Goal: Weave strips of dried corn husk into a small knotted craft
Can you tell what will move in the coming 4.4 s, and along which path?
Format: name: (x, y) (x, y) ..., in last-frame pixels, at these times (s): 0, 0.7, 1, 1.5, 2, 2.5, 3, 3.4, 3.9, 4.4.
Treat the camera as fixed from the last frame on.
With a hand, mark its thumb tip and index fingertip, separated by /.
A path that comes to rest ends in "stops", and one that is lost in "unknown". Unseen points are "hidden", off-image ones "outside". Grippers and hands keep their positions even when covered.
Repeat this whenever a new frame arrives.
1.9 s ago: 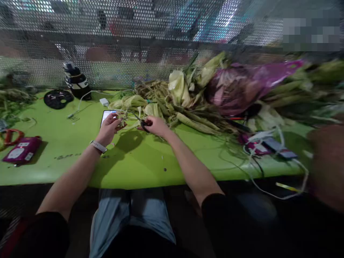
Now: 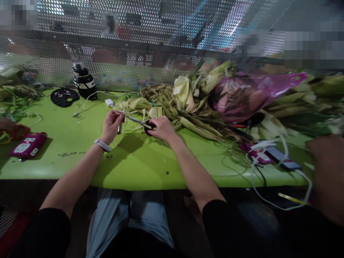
small knotted corn husk craft: (121, 115) (121, 115) (121, 115) (122, 115) (122, 116) (124, 115) (126, 118) (127, 119) (129, 121) (129, 122)
left hand: (124, 116)/(121, 115) (123, 116)/(121, 115) (124, 116)/(122, 115) (125, 117)/(122, 116) (125, 118)/(123, 116) (125, 118)/(123, 116) (126, 121)/(126, 118) (126, 121)/(127, 119) (129, 123)/(130, 122) (130, 124)/(131, 122)
right hand: (144, 131)/(149, 126) (144, 131)/(149, 126) (144, 132)/(149, 127) (143, 132)/(149, 127) (142, 133)/(147, 127) (143, 130)/(150, 128) (140, 129)/(145, 133) stops

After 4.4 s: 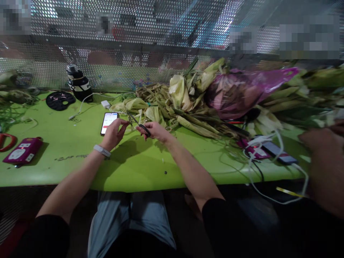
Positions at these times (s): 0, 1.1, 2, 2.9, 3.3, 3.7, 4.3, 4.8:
small knotted corn husk craft: (126, 123) (121, 124) (121, 127) (119, 126) (118, 124) (118, 120) (115, 118) (118, 119)
left hand: (127, 126)/(128, 124) (122, 127)/(123, 127) (119, 130)/(120, 129) (118, 129)/(118, 128) (119, 127)/(113, 119) (121, 125)/(113, 117) (115, 121)/(110, 116) (118, 124)/(112, 117)
right hand: (135, 129)/(142, 134) (143, 130)/(147, 125) (139, 133)/(146, 127) stops

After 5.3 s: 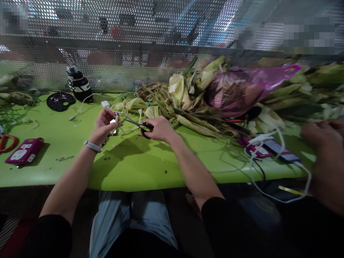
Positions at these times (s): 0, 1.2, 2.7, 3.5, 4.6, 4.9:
black-handled scissors: (140, 125) (149, 118) (135, 130) stops
left hand: (119, 125)/(113, 117) (114, 119)/(108, 113) (122, 121)/(118, 120) (122, 121)/(117, 116) (125, 124)/(121, 119) (125, 123)/(121, 118)
right hand: (140, 135)/(147, 129) (144, 121)/(153, 124) (130, 133)/(136, 137) stops

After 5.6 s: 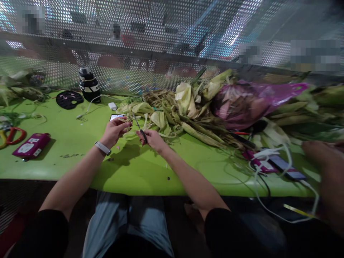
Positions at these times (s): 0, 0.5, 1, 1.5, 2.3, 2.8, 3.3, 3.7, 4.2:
black-handled scissors: (141, 133) (144, 131) (142, 134) (144, 133) (149, 130) (150, 137) (150, 141) stops
small knotted corn husk craft: (129, 124) (124, 119) (122, 119) (126, 120) (126, 121) (125, 121) (133, 127) (140, 128) (140, 129)
left hand: (130, 124)/(127, 120) (127, 122)/(123, 117) (124, 120)/(122, 116) (128, 125)/(128, 122) (128, 124)/(127, 120) (128, 124)/(127, 121) (136, 132)/(135, 120) (137, 132)/(138, 119) (137, 132)/(137, 124)
right hand: (135, 134)/(141, 139) (138, 132)/(143, 136) (136, 137)/(145, 140) (138, 135)/(143, 140) (141, 131)/(149, 136) (147, 141)/(154, 139) (150, 122)/(151, 127) (143, 127)/(143, 131) (142, 126)/(144, 132)

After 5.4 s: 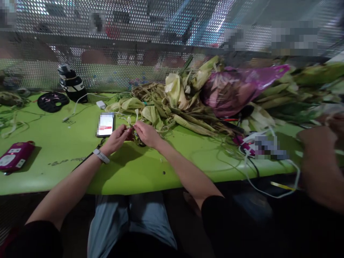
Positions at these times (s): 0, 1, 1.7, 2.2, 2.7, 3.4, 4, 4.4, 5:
black-handled scissors: (139, 141) (139, 141) (139, 141) (139, 141) (139, 141) (139, 141) (137, 137) (143, 133) (140, 135)
small knotted corn husk craft: (132, 130) (133, 129) (134, 130) (134, 132) (132, 133) (119, 128) (122, 125) stops
left hand: (132, 131)/(130, 133) (132, 132)/(133, 132) (135, 136)/(134, 135) (135, 134)/(136, 137) (135, 136)/(134, 139) (118, 122)/(119, 126) (123, 123)/(123, 124) stops
right hand: (135, 127)/(134, 131) (137, 125)/(135, 129) (132, 124)/(136, 128) (149, 109)/(150, 118) (163, 98)/(160, 103) (131, 108)/(134, 110) (142, 143)/(142, 138) (145, 140)/(148, 137) (138, 142)/(142, 137)

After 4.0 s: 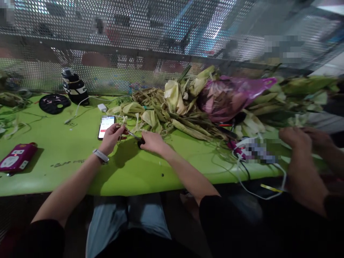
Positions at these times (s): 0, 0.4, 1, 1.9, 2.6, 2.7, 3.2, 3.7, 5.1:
black-handled scissors: (138, 140) (144, 136) (141, 138) (141, 137) (142, 133) (142, 133) (141, 143) (139, 145) (139, 145)
small knotted corn husk craft: (124, 129) (123, 128) (124, 127) (126, 129) (125, 130) (125, 131) (125, 130) (135, 133) (132, 135)
left hand: (125, 127)/(125, 128) (125, 127)/(124, 127) (127, 128)/(124, 127) (130, 131)/(129, 133) (127, 129)/(127, 131) (125, 128)/(126, 128) (123, 127)/(123, 124) (134, 134)/(133, 132) (131, 133)/(130, 134)
right hand: (142, 146)/(143, 141) (145, 144)/(148, 141) (139, 145)/(143, 141) (138, 144)/(143, 141) (138, 138)/(144, 137) (139, 137)/(144, 137) (142, 148)/(145, 143) (136, 132)/(137, 134) (133, 137)/(136, 140)

